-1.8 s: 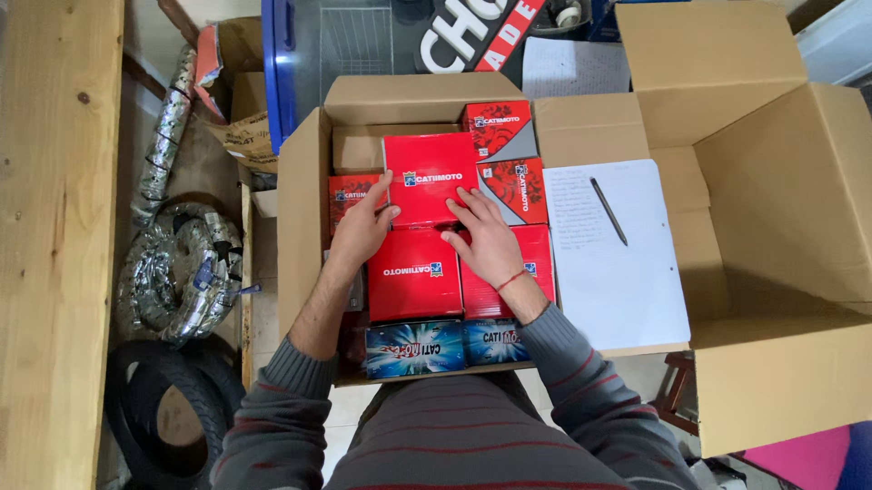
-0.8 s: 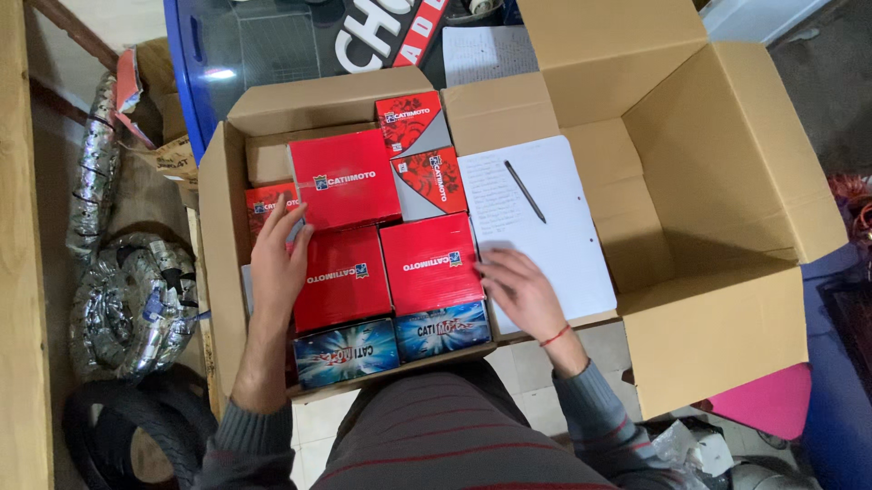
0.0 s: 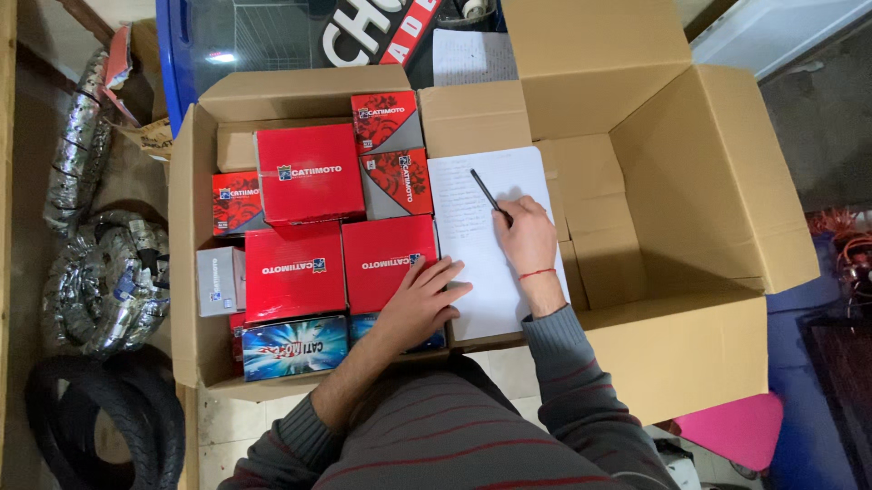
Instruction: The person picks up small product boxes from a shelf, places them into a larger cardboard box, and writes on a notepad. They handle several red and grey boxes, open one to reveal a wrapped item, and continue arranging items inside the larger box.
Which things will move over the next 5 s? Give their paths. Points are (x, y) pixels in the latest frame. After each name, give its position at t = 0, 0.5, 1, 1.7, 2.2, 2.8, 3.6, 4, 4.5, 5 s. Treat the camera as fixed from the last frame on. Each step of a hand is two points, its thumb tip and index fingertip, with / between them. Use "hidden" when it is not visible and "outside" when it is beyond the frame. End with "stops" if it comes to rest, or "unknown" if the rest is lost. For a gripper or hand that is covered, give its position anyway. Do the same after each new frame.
black pen: (490, 197) (542, 216) (543, 228) (519, 231) (508, 242) (501, 217) (503, 230) stops
white handwritten notepad: (493, 245) (502, 245) (511, 234) (485, 251) (478, 258) (474, 268) stops
left hand: (460, 313)/(472, 288) (459, 313)/(471, 289) (455, 305)/(466, 280) (449, 298)/(449, 272) (455, 297)/(453, 269) (453, 297)/(451, 268) (453, 298)/(451, 267) (422, 296)/(424, 268) (387, 320)/(393, 297) (519, 483)/(515, 467)
right hand: (496, 215)/(498, 206) (549, 240)/(553, 234) (552, 240)/(557, 231) (531, 244)/(535, 236) (524, 253)/(525, 246) (509, 236)/(513, 227) (511, 257)/(514, 235) (521, 266)/(521, 244) (512, 277)/(511, 259) (366, 326)/(374, 326)

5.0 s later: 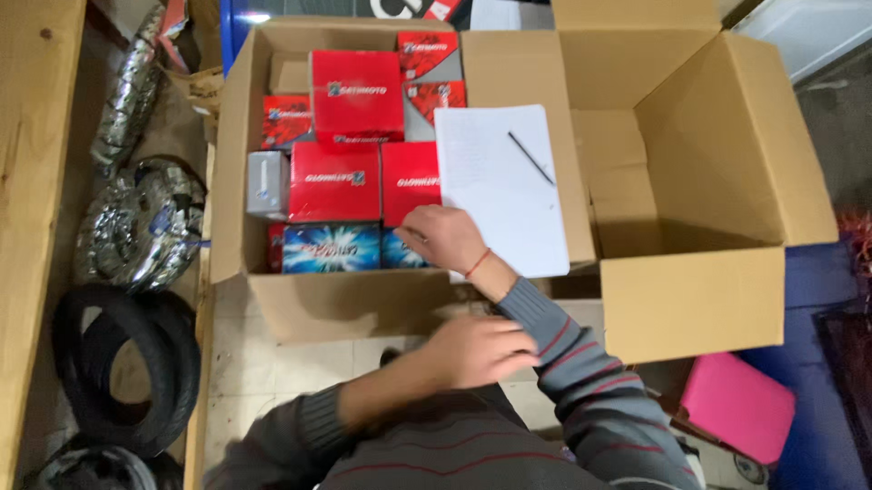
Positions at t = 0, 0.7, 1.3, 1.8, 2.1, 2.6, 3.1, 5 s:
left hand: (536, 362)/(532, 352) (564, 437)/(578, 436) (474, 368)/(478, 354) (484, 382)/(489, 394) (354, 297)/(361, 285) (321, 308)/(303, 271) (223, 359)/(233, 346) unknown
right hand: (398, 229)/(405, 230) (362, 324)/(331, 310) (370, 169)/(382, 177) (376, 188)/(387, 195) (435, 296)/(453, 302) (380, 319)/(367, 310) (300, 315)/(287, 306) (162, 283)/(169, 283)

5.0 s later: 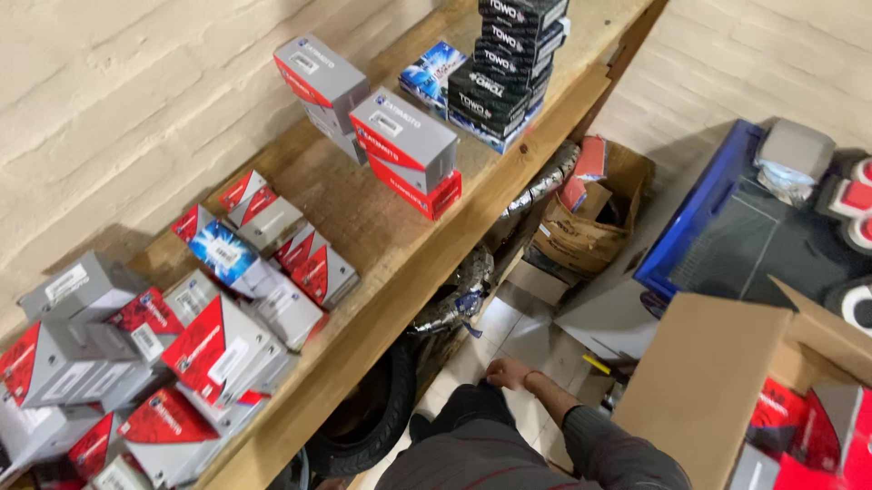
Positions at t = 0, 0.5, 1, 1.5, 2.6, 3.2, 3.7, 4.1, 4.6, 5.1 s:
small black TOWO box: (523, 7) (523, 7) (523, 7) (523, 7) (523, 7) outside (562, 67) (553, 136) (569, 153) (590, 142)
right hand: (484, 376)/(482, 374) (518, 316)/(512, 319) (523, 290)/(518, 291) (536, 227)/(527, 231) outside (586, 2)/outside (588, 59)/(585, 25) (578, 125)/(569, 96) (574, 155)/(571, 127) (591, 148)/(590, 120)

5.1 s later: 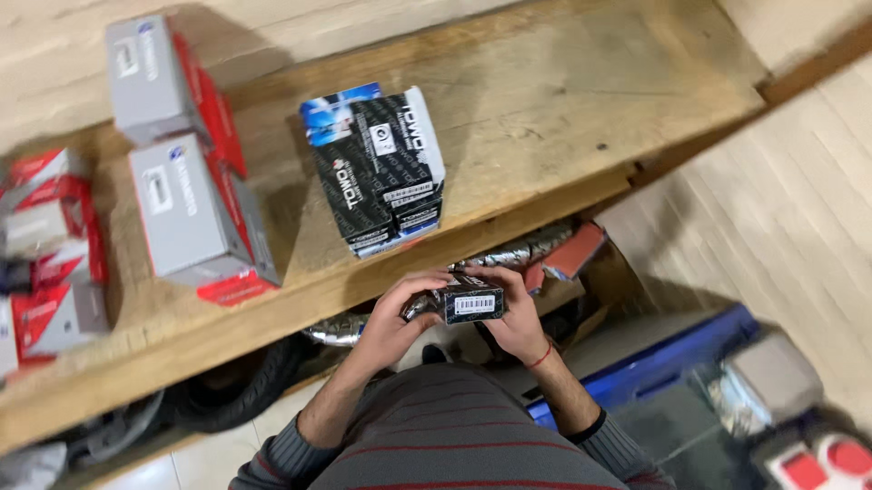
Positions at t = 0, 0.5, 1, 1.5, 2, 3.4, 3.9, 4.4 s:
small black TOWO box: (471, 299) (425, 329) (434, 414) outside outside outside outside outside
left hand: (446, 316)/(445, 281) (395, 342)/(409, 299) (407, 424)/(438, 343) outside/(429, 451) outside outside outside outside
right hand: (470, 306)/(486, 273) (432, 336)/(448, 313) (425, 417)/(457, 394) outside outside outside outside outside

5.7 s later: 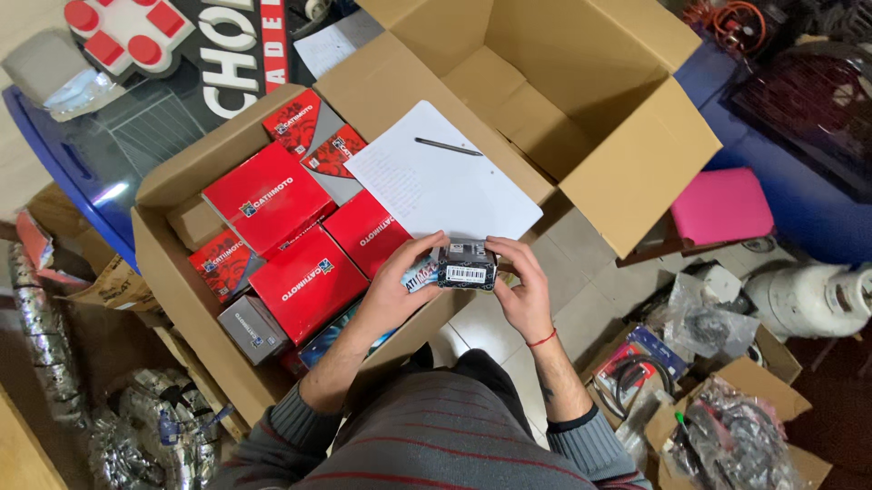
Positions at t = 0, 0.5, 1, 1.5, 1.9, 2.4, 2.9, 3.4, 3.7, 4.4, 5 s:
small black TOWO box: (466, 265) (462, 218) (471, 199) (467, 191) (464, 195) (460, 205) (462, 208) (462, 205) (459, 202) (455, 201) (458, 190)
left hand: (445, 289)/(442, 231) (452, 245)/(436, 203) (473, 224)/(445, 194) (477, 224)/(429, 192) (462, 221)/(427, 190) (456, 227)/(424, 198) (448, 226)/(429, 205) (449, 226)/(430, 204) (446, 225)/(427, 203) (440, 221)/(418, 198) (459, 222)/(416, 201)
right hand: (484, 271)/(488, 246) (482, 222)/(480, 196) (492, 200)/(481, 174) (487, 196)/(480, 173) (477, 208)/(474, 176) (480, 216)/(474, 185) (482, 220)/(474, 188) (479, 214)/(480, 185) (478, 212)/(475, 182) (480, 212)/(472, 181) (479, 211)/(481, 178)

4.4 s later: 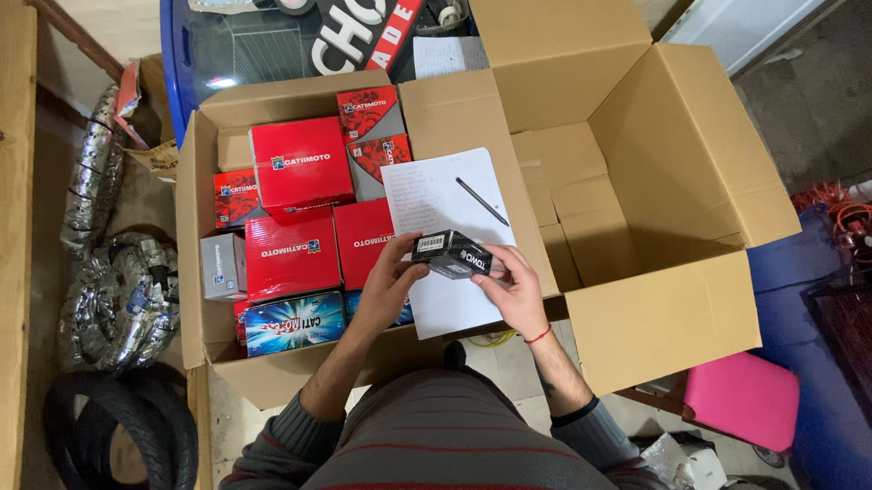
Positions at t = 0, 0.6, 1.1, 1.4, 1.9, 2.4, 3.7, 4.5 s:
small black TOWO box: (452, 255) (458, 247) (438, 243) (454, 253) stops
left hand: (424, 266)/(418, 233) (440, 277)/(415, 235) (459, 270)/(425, 226) (437, 272)/(452, 239) (431, 283)/(442, 258) (438, 272)/(434, 248) (426, 219)/(417, 215) (425, 284)/(426, 236)
right hand: (472, 277)/(481, 245) (467, 276)/(486, 247) (439, 296)/(451, 266) (462, 281)/(478, 237) (484, 283)/(475, 245) (476, 289)/(486, 251) (475, 263)/(483, 252) (476, 263)/(471, 240)

